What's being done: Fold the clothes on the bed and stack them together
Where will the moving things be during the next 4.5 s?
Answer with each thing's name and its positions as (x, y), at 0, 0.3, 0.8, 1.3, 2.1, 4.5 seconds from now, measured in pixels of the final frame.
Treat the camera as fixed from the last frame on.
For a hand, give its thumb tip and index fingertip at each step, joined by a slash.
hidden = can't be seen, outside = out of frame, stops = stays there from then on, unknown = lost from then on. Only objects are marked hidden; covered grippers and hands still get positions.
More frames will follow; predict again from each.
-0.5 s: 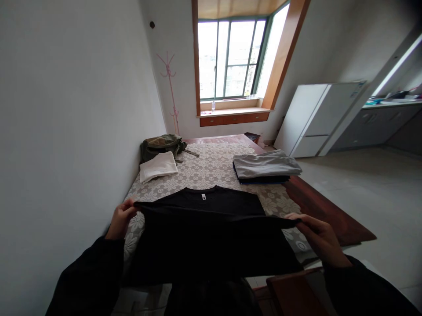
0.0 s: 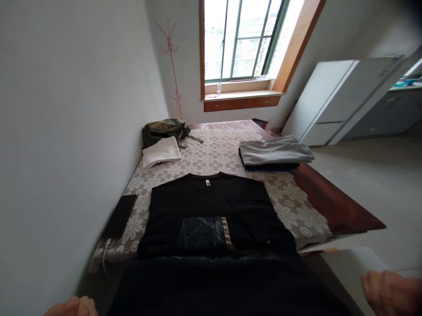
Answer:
black T-shirt: (214, 230) (213, 236) (212, 244) (211, 240) (211, 236) (210, 236)

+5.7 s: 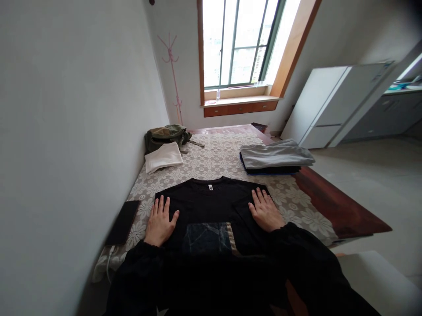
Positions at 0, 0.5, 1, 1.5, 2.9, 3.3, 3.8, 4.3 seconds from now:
left hand: (175, 211)/(167, 198) (176, 203)/(165, 194) (177, 210)/(166, 198) (175, 203)/(163, 193) (192, 261)/(192, 235) (188, 284)/(197, 263) (164, 293)/(159, 286) (168, 291)/(157, 285)
right hand: (251, 203)/(252, 191) (246, 196)/(252, 185) (247, 201)/(253, 189) (247, 197)/(258, 187) (243, 253)/(245, 228) (252, 269)/(244, 247) (282, 295)/(276, 283) (279, 286)/(282, 285)

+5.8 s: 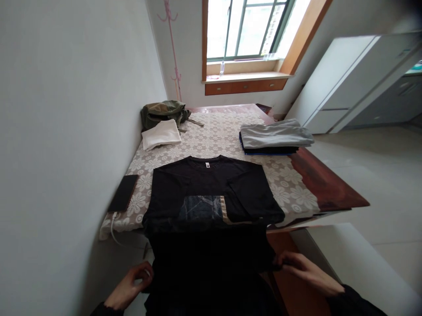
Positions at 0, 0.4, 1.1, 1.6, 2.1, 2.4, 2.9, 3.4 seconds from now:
right hand: (281, 264)/(278, 265) (236, 265)/(230, 257) (241, 259)/(241, 261) (243, 268)/(243, 271) (248, 282)/(241, 274) (248, 272)/(242, 270) (261, 270)/(259, 268) (263, 263)/(262, 260)

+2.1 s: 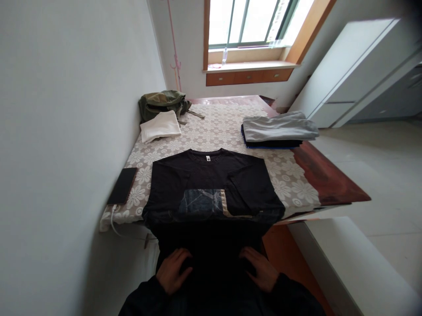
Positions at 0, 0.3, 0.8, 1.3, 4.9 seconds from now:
black T-shirt: (212, 210) (212, 210) (211, 210) (212, 210) (216, 194)
left hand: (187, 270)/(191, 261) (175, 270)/(186, 257) (163, 262)/(167, 259) unknown
right hand: (246, 270)/(239, 263) (246, 261)/(240, 259) (259, 259)/(257, 257) (261, 253)/(259, 250) unknown

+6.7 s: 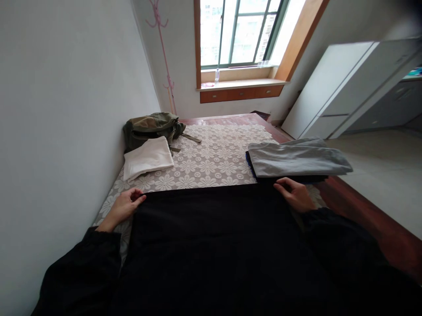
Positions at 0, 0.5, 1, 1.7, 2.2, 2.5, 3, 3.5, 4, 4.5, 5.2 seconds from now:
black T-shirt: (216, 246) (223, 254) (223, 256) (215, 261) (218, 262) (218, 259) (217, 255) (217, 255) (215, 255) (216, 252) (221, 260)
left hand: (148, 197)/(144, 197) (148, 197)/(143, 195) (128, 246)/(126, 241) outside outside outside outside outside outside outside outside
right hand: (272, 186)/(274, 187) (268, 189)/(272, 190) (316, 236)/(313, 230) outside/(339, 305) outside/(351, 307) outside outside/(345, 314) outside outside/(349, 309) (345, 315)/(340, 315) outside

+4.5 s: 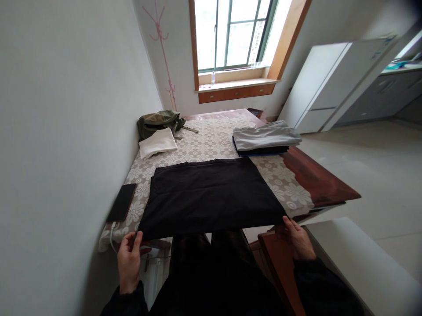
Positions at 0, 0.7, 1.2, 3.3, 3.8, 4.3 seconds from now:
left hand: (142, 232)/(136, 234) (138, 233)/(131, 238) (185, 227)/(186, 240) (147, 232)/(151, 246) (167, 225)/(167, 223) (181, 227)/(181, 231)
right hand: (283, 217)/(284, 224) (292, 222)/(295, 232) (243, 224)/(243, 237) unknown

